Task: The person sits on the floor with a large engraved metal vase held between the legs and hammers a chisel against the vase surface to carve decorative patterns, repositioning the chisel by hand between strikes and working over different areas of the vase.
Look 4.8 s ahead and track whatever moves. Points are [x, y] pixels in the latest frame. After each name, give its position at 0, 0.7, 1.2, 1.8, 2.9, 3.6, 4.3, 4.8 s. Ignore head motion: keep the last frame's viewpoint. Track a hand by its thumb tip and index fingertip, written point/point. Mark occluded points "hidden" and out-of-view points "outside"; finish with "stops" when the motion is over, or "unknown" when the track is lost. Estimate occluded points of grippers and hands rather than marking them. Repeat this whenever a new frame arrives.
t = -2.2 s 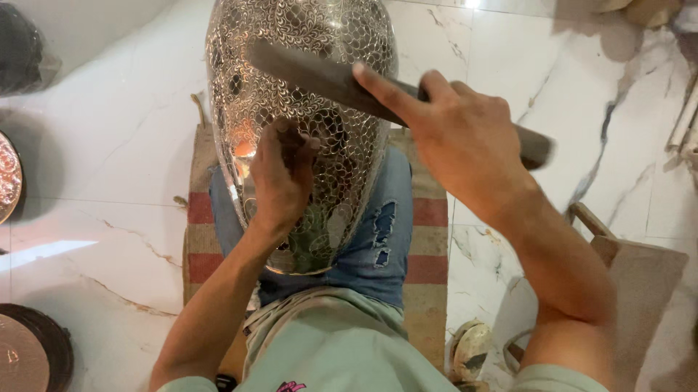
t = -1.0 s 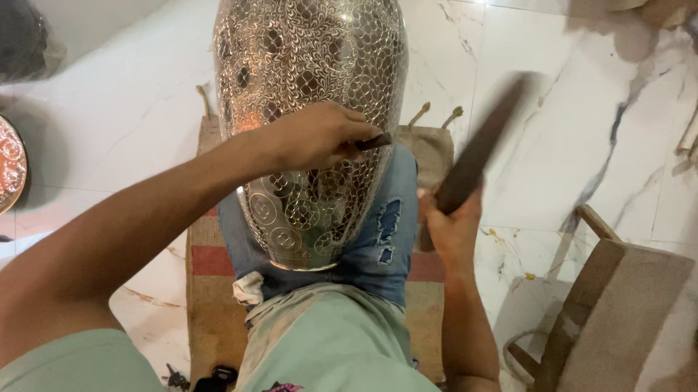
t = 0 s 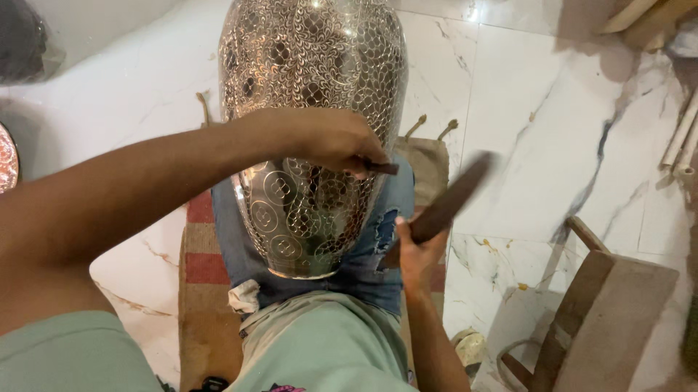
flat dark wooden mallet stick: [438, 213] [422, 153] [430, 124] [420, 184] [436, 184] [451, 148] [497, 146] [442, 225]
small metal chisel: [380, 168] [313, 132] [318, 127] [360, 132] [376, 153] [329, 123] [368, 144] [380, 183]
left hand: [365, 176]/[366, 175] [330, 143]/[318, 119] [334, 141]/[324, 125] [349, 149]/[370, 128] [363, 167]/[381, 155] [336, 139]/[332, 119] [358, 162]/[380, 136] [362, 185]/[362, 182]
right hand: [400, 218]/[427, 212] [422, 171]/[427, 107] [431, 140]/[402, 72] [407, 206]/[440, 162] [418, 199]/[458, 166] [452, 164]/[427, 102] [428, 183]/[460, 156] [397, 226]/[437, 215]

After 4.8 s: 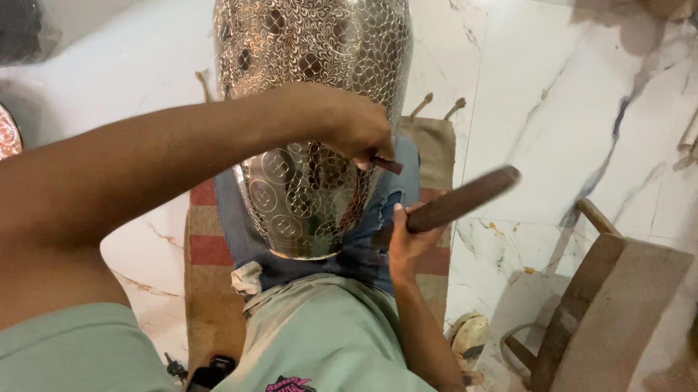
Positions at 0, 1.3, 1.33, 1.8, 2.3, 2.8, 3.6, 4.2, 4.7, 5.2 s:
large engraved metal vase: [312, 87] [312, 87] [312, 87] [312, 87] [312, 87] [311, 103] [303, 105] [300, 136] stops
flat dark wooden mallet stick: [447, 208] [433, 113] [440, 133] [426, 151] [425, 193] [394, 190] [408, 211] [471, 187] [439, 191] [435, 193]
small metal chisel: [383, 164] [353, 111] [354, 112] [379, 127] [188, 196] [212, 185] [220, 148] [216, 217] [231, 169] [291, 157]
left hand: [364, 167]/[365, 163] [354, 134]/[354, 107] [355, 134]/[356, 105] [369, 144]/[387, 124] [192, 183]/[184, 177] [213, 172]/[208, 170] [222, 141]/[219, 133] [219, 206]/[212, 205] [253, 174]/[234, 163] [308, 158]/[284, 142]
right hand: [401, 209]/[442, 197] [437, 145]/[450, 81] [434, 147]/[453, 84] [420, 183]/[451, 140] [405, 212]/[434, 179] [416, 176]/[385, 154] [429, 205]/[430, 195] [422, 214]/[432, 211] [409, 220]/[431, 204] [414, 222]/[454, 191]

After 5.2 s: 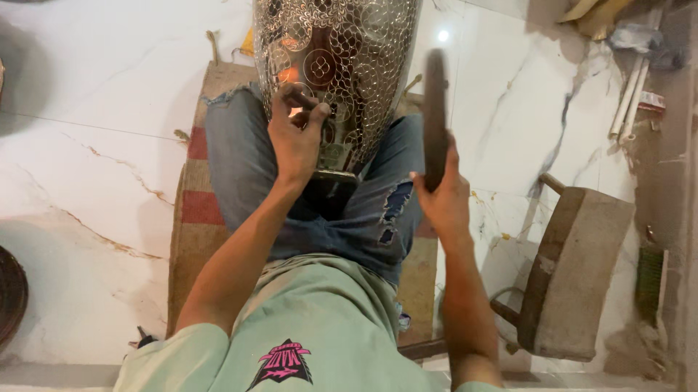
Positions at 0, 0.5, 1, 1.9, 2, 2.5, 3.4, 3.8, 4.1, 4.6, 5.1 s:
flat dark wooden mallet stick: [435, 139] [424, 95] [382, 72] [442, 98] [421, 104] [377, 87] [399, 89] [415, 96] [465, 115] [415, 105] [394, 99]
small metal chisel: [304, 103] [308, 110] [315, 109] [317, 86] [317, 102] [316, 117] [323, 116] [352, 104] [372, 121] [328, 107] [313, 126]
left hand: [321, 106]/[299, 88] [324, 110]/[306, 94] [332, 110]/[321, 92] [341, 102]/[330, 76] [337, 116]/[323, 89] [330, 115]/[320, 97] [336, 117]/[329, 106] [356, 120]/[357, 104] [363, 133]/[382, 115] [341, 119]/[335, 89] [329, 122]/[316, 109]
right hand: [414, 173]/[454, 133] [437, 106]/[386, 60] [407, 77]/[332, 51] [431, 144]/[461, 84] [434, 144]/[435, 81] [404, 99]/[327, 69] [419, 100]/[358, 53] [439, 130]/[426, 72] [429, 148]/[484, 111] [429, 140]/[424, 80] [415, 107]/[338, 77]

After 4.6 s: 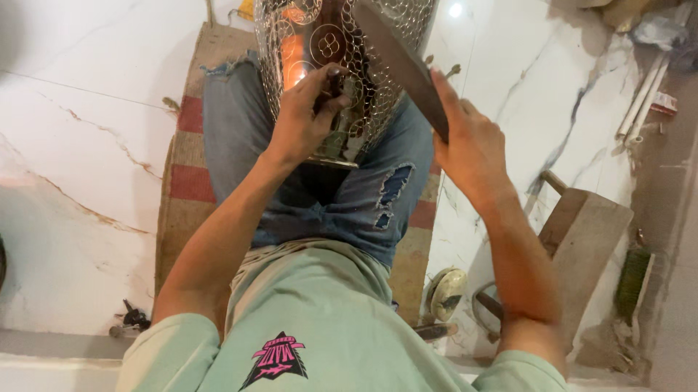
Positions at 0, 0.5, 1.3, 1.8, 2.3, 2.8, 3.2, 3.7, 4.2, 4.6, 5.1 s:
flat dark wooden mallet stick: [425, 93] [407, 89] [441, 101] [460, 115] [419, 129] [412, 95] [408, 111] [408, 98] [439, 125] [427, 134] [492, 176]
small metal chisel: [333, 87] [315, 106] [335, 93] [371, 104] [335, 88] [319, 98] [303, 116] [324, 95] [338, 101] [364, 110] [367, 109]
left hand: [345, 100]/[342, 68] [332, 103]/[319, 88] [348, 100]/[346, 85] [366, 121]/[380, 101] [346, 106]/[342, 70] [334, 104]/[326, 83] [321, 108]/[310, 98] [337, 107]/[334, 84] [348, 114]/[348, 87] [357, 126]/[376, 106] [359, 127]/[376, 109]
right hand: [436, 131]/[439, 66] [428, 99]/[348, 60] [464, 116]/[407, 63] [437, 153]/[481, 111] [420, 167]/[438, 113] [441, 121]/[378, 64] [406, 110]/[336, 69] [441, 124]/[396, 62] [454, 140]/[428, 98] [423, 168]/[454, 125] [425, 188]/[493, 185]

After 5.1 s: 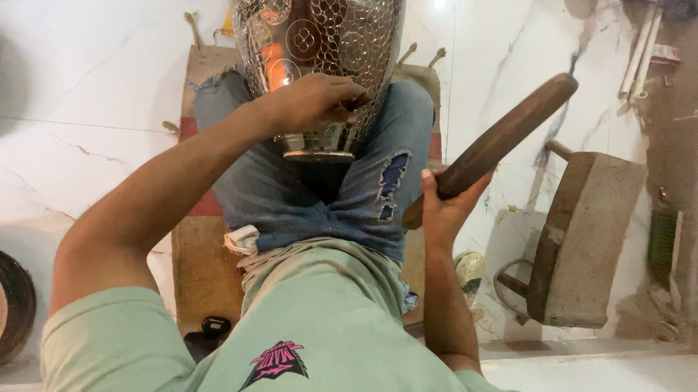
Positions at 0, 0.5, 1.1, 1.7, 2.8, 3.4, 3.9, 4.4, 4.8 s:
flat dark wooden mallet stick: [491, 149] [436, 160] [406, 130] [405, 110] [400, 159] [428, 120] [400, 108] [380, 89] [427, 119]
small metal chisel: [356, 102] [369, 121] [338, 89] [310, 104] [367, 129] [350, 98] [329, 98] [320, 101] [350, 108]
left hand: [350, 121]/[364, 101] [360, 134]/[381, 121] [342, 107]/[345, 70] [328, 108]/[318, 85] [356, 144]/[379, 128] [344, 116]/[356, 83] [335, 117]/[337, 90] [331, 115]/[324, 91] [348, 127]/[360, 103]
right hand: [425, 172]/[493, 158] [406, 184]/[448, 156] [424, 171]/[418, 112] [423, 115]/[359, 76] [389, 191]/[415, 153] [406, 158]/[449, 114] [420, 141]/[396, 84] [411, 119]/[385, 65] [421, 153]/[446, 108]

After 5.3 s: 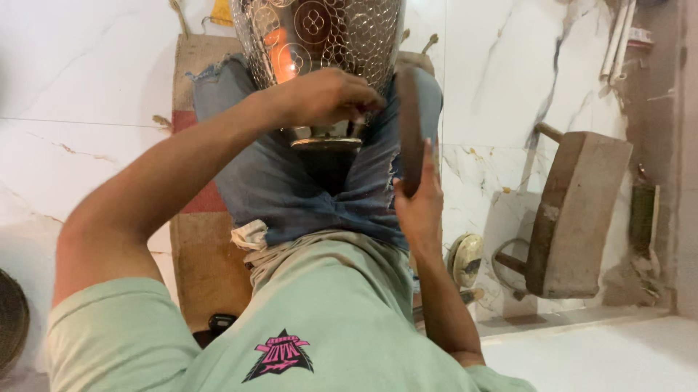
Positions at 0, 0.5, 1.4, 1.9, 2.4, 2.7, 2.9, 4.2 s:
flat dark wooden mallet stick: [411, 150] [504, 129] [398, 88] [413, 142] [491, 133] [408, 103] [386, 82] [404, 172]
small metal chisel: [371, 107] [368, 103] [319, 96] [364, 105] [361, 105] [344, 92] [319, 93] [365, 124]
left hand: [357, 123]/[374, 103] [355, 118]/[378, 100] [333, 105]/[326, 85] [353, 115]/[373, 95] [349, 118]/[372, 93] [341, 112]/[347, 89] [329, 109]/[324, 87] [351, 138]/[375, 124]
right hand: [397, 184]/[429, 146] [439, 149]/[503, 130] [418, 113]/[407, 51] [419, 175]/[435, 131] [429, 158]/[495, 137] [428, 145]/[426, 91] [415, 108]/[387, 55] [390, 196]/[388, 191]

